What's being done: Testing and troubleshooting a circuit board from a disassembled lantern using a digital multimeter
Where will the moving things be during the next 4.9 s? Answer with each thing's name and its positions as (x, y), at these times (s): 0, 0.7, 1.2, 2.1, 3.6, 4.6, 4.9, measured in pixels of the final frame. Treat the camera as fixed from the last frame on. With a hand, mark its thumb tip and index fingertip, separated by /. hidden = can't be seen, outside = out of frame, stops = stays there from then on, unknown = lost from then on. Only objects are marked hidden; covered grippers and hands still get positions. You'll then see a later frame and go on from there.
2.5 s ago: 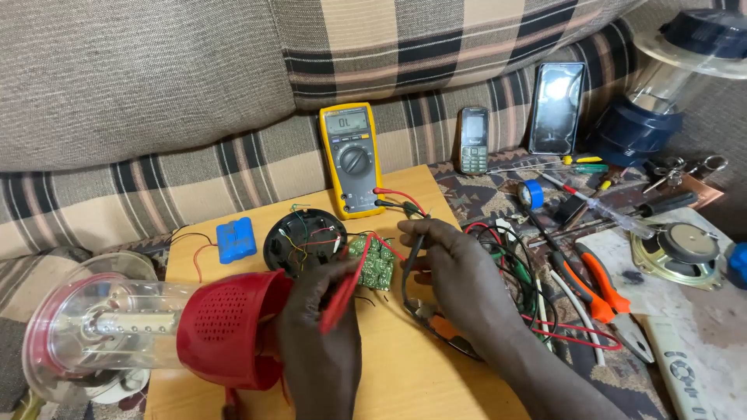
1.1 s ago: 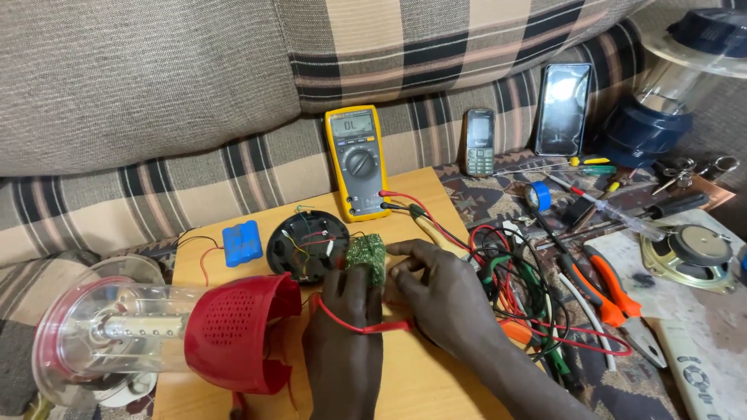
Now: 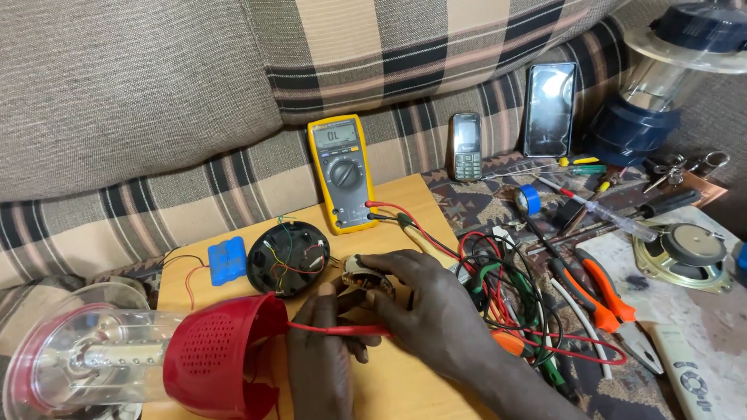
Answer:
green circuit board: (365, 274) (359, 269) (363, 266) (366, 264) (376, 257) stops
red multimeter probe: (356, 330) (350, 332) (367, 334) (368, 329) (394, 342) (396, 343) (400, 342)
left hand: (324, 285)/(364, 289) (332, 286)/(361, 290) (341, 287)/(366, 285) (354, 282)/(358, 277) (381, 301)/(392, 297) (384, 301)/(384, 284) (385, 305)/(383, 280)
right hand: (374, 296)/(364, 258) (371, 297)/(363, 256) (386, 289)/(367, 257) (387, 286)/(371, 251) (402, 257)/(388, 263) stops

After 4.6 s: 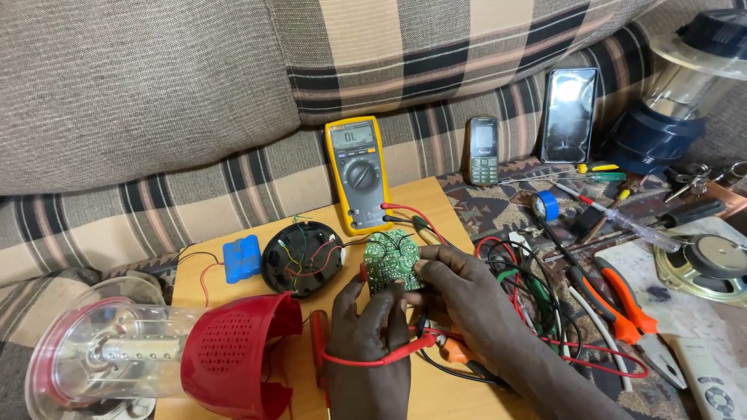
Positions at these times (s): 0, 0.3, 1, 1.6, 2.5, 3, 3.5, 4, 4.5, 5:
left hand: (399, 304)/(399, 288) (400, 309)/(399, 283) (407, 303)/(402, 286) (403, 308)/(392, 273) (404, 306)/(392, 280) (407, 306)/(386, 282) (395, 304)/(386, 304) stops

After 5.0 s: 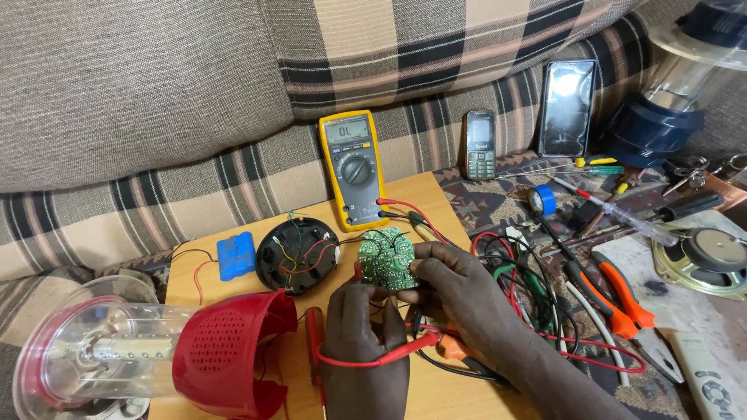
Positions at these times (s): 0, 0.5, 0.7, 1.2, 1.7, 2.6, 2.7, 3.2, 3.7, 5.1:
green circuit board: (386, 258) (387, 257) (387, 258) (387, 258) (387, 258) (386, 258) (386, 258) (369, 257) (366, 260) (373, 261)
red multimeter probe: (411, 346) (411, 346) (411, 346) (411, 347) (412, 347) (412, 346) (412, 346) (402, 332) (388, 344) (398, 346)
left hand: (387, 305)/(380, 295) (389, 306)/(379, 293) (390, 305)/(380, 293) (389, 306)/(380, 294) (389, 306)/(380, 292) (391, 305)/(380, 292) (391, 306)/(382, 292) (365, 279)/(375, 272) (356, 287)/(374, 269) (352, 290)/(372, 273)
right hand: (415, 262)/(398, 264) (410, 264)/(394, 266) (411, 264)/(395, 266) (412, 263)/(396, 265) (412, 263)/(393, 265) (410, 263)/(394, 265) (411, 265)/(394, 265) (400, 263)/(379, 261) (380, 282)/(377, 267) (407, 258)/(401, 268)

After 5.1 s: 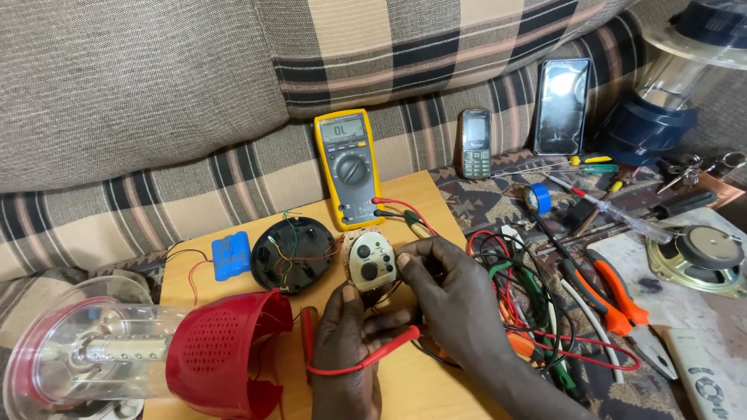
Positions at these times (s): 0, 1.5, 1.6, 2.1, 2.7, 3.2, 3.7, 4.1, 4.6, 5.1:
green circuit board: (369, 259) (378, 255) (377, 255) (374, 252) (379, 265) (380, 267) (380, 267) (390, 257) (380, 275) (397, 253)
red multimeter probe: (394, 344) (394, 359) (395, 359) (403, 369) (418, 374) (421, 376) (420, 376) (420, 372) (408, 412) (414, 414)
black multimeter probe: hidden hidden hidden hidden hidden hidden hidden (418, 313) (419, 303) (420, 294)
left hand: (348, 289)/(368, 272) (363, 292)/(380, 274) (362, 290)/(382, 276) (369, 283)/(369, 267) (399, 287)/(354, 262) (398, 293)/(354, 261) (400, 291)/(353, 263) (408, 309)/(396, 316) (397, 318)/(403, 360) (334, 345)/(392, 341)
right hand: (404, 256)/(397, 266) (386, 281)/(392, 280) (389, 283)/(393, 278) (372, 275)/(383, 255) (383, 270)/(389, 270) (385, 268)/(388, 274) (387, 273)/(384, 267) (404, 256)/(400, 245) (386, 271)/(388, 252) (430, 272)/(426, 265)

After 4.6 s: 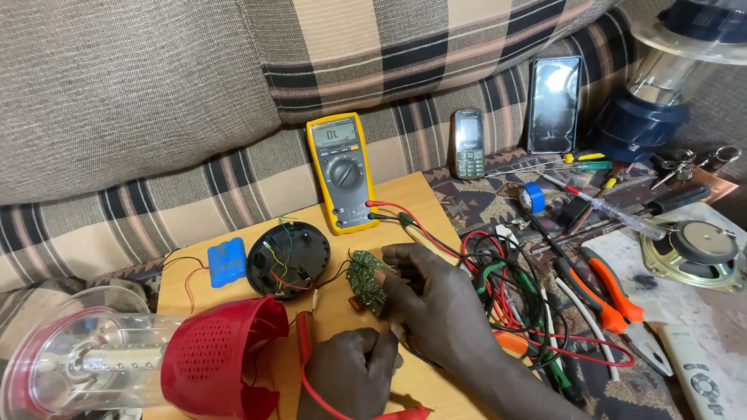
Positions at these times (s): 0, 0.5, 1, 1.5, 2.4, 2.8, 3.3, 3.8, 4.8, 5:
green circuit board: (368, 281) (384, 259) (384, 259) (384, 259) (380, 258) (362, 287) (369, 284) stops
red multimeter probe: (406, 414) (413, 415) (419, 416) (402, 389) (364, 331) (327, 300) (344, 301) (353, 306) stops
black multimeter probe: (415, 305) (416, 296) (414, 301) (412, 281) (408, 241) (393, 243) (419, 241) (412, 250) stops
left hand: (393, 320)/(400, 362) (332, 348)/(389, 343) (389, 373)/(359, 348) (385, 341)/(410, 369) (335, 322)/(361, 298) (300, 300)/(328, 271) (360, 290)/(359, 275) (368, 298)/(368, 281) (368, 306)/(370, 294) (369, 306)/(370, 296)
right hand: (381, 274)/(383, 255) (426, 273)/(422, 267) (415, 294)/(404, 282) (433, 250)/(437, 241) (393, 279)/(387, 259) (378, 297)/(370, 253) (404, 246)/(398, 234) (395, 262)/(391, 261) (397, 290)/(404, 262) (400, 261)/(406, 265)

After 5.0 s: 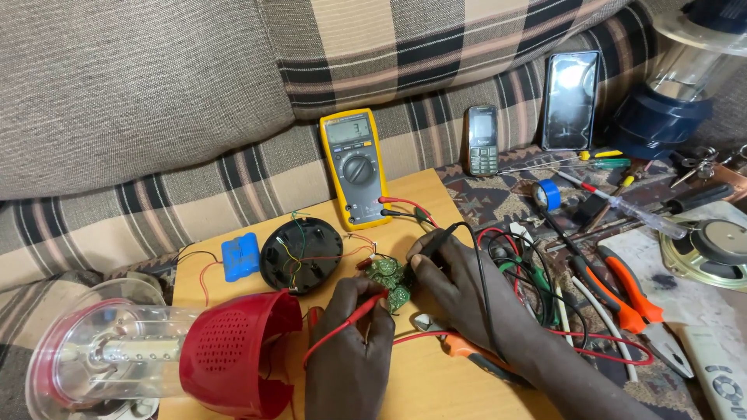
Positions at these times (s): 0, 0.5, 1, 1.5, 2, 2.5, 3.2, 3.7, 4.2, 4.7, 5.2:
black multimeter probe: (431, 246) (431, 247) (425, 230) (435, 263) (431, 260) (433, 236) (434, 242) stops
right hand: (413, 258)/(418, 262) (415, 259)/(418, 264) (431, 256)/(416, 260) (407, 270)/(419, 262) (409, 269)/(411, 260) (425, 243)/(415, 220) (416, 251)/(415, 260) (418, 255)/(418, 263) (417, 254)/(419, 262) (419, 253)/(426, 270) (420, 257)/(426, 269)

